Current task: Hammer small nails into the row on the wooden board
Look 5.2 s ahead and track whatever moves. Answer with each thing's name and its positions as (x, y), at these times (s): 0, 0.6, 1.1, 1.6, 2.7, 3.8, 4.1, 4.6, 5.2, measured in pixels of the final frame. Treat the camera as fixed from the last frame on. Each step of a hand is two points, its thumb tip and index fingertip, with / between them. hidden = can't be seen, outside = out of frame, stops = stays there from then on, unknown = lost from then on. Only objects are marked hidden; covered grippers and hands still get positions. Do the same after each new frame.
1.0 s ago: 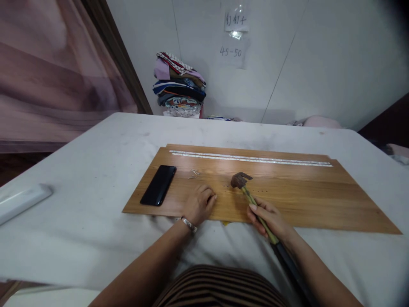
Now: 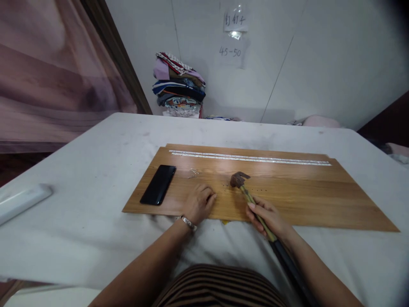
claw hammer with yellow and black handle: (261, 219) (262, 220) (274, 215) (239, 173) (200, 208) stops
left hand: (195, 197)/(193, 202) (195, 196)/(192, 201) (208, 192)/(208, 193) (227, 134)/(223, 150) (204, 184)/(196, 198) (204, 186)/(198, 198) stops
right hand: (228, 205)/(231, 214) (229, 205)/(231, 213) (238, 195)/(232, 192) (218, 160)/(218, 140) (207, 237)/(197, 237) (206, 237)/(195, 233) stops

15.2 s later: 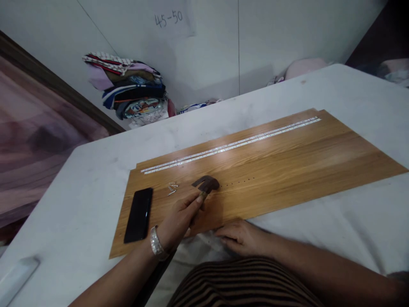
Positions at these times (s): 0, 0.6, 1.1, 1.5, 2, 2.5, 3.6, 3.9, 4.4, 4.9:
claw hammer with yellow and black handle: (187, 223) (187, 223) (187, 223) (187, 223) (187, 224) (188, 223) (188, 223) (187, 224) (178, 221) (232, 172)
left hand: (184, 199)/(183, 212) (185, 199)/(183, 212) (185, 199)/(184, 211) (184, 199)/(184, 213) (185, 198)/(184, 211) (184, 198)/(184, 211) (185, 199)/(184, 212) (185, 199)/(184, 212) (180, 187)/(181, 195) (187, 128)/(183, 132)
right hand: (202, 245)/(192, 246) (203, 245)/(194, 247) (203, 244)/(192, 246) (203, 245)/(192, 246) (203, 245)/(192, 246) (202, 244)/(192, 245) (203, 245)/(193, 247) (203, 244)/(193, 247) (202, 243)/(193, 242) (201, 194)/(196, 165)

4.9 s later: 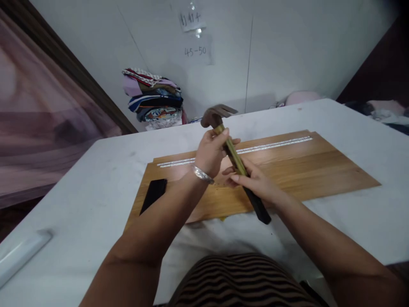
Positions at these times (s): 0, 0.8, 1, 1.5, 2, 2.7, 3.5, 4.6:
claw hammer with yellow and black handle: (236, 164) (261, 209) (260, 210) (259, 215) (256, 219) (253, 224) (255, 230) (257, 230)
left hand: (208, 129)/(204, 132) (184, 197)/(186, 195) (185, 197)/(188, 197) (187, 198)/(189, 199) (192, 186)/(197, 185) (196, 187)/(198, 187) (194, 185)/(197, 185) (198, 186)/(201, 185)
right hand: (212, 179)/(208, 159) (226, 207)/(220, 201) (223, 208)/(220, 203) (221, 210)/(218, 203) (217, 210)/(217, 204) (217, 212)/(218, 208) (217, 215)/(217, 210) (219, 214)/(219, 208)

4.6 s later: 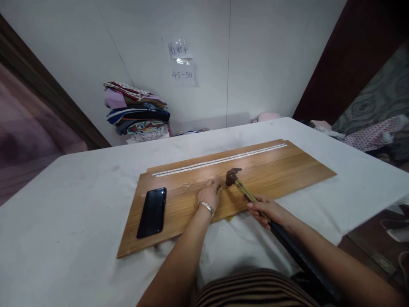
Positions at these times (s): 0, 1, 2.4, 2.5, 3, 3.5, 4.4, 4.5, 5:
claw hammer with yellow and black handle: (261, 212) (263, 209) (263, 211) (263, 210) (259, 210) (260, 205) (256, 206) (256, 205) (260, 205)
left hand: (199, 190)/(200, 189) (204, 190)/(204, 188) (204, 188)/(205, 188) (204, 189)/(203, 184) (193, 197)/(191, 196) (200, 193)/(198, 185) (203, 187)/(207, 184) (203, 187)/(207, 184) (205, 188)/(205, 190)
right hand: (227, 207)/(225, 203) (230, 205)/(225, 201) (230, 207)/(225, 204) (230, 207)/(226, 203) (223, 205)/(222, 205) (227, 202)/(223, 199) (225, 200)/(220, 197) (224, 199)/(220, 197) (229, 198)/(223, 197)

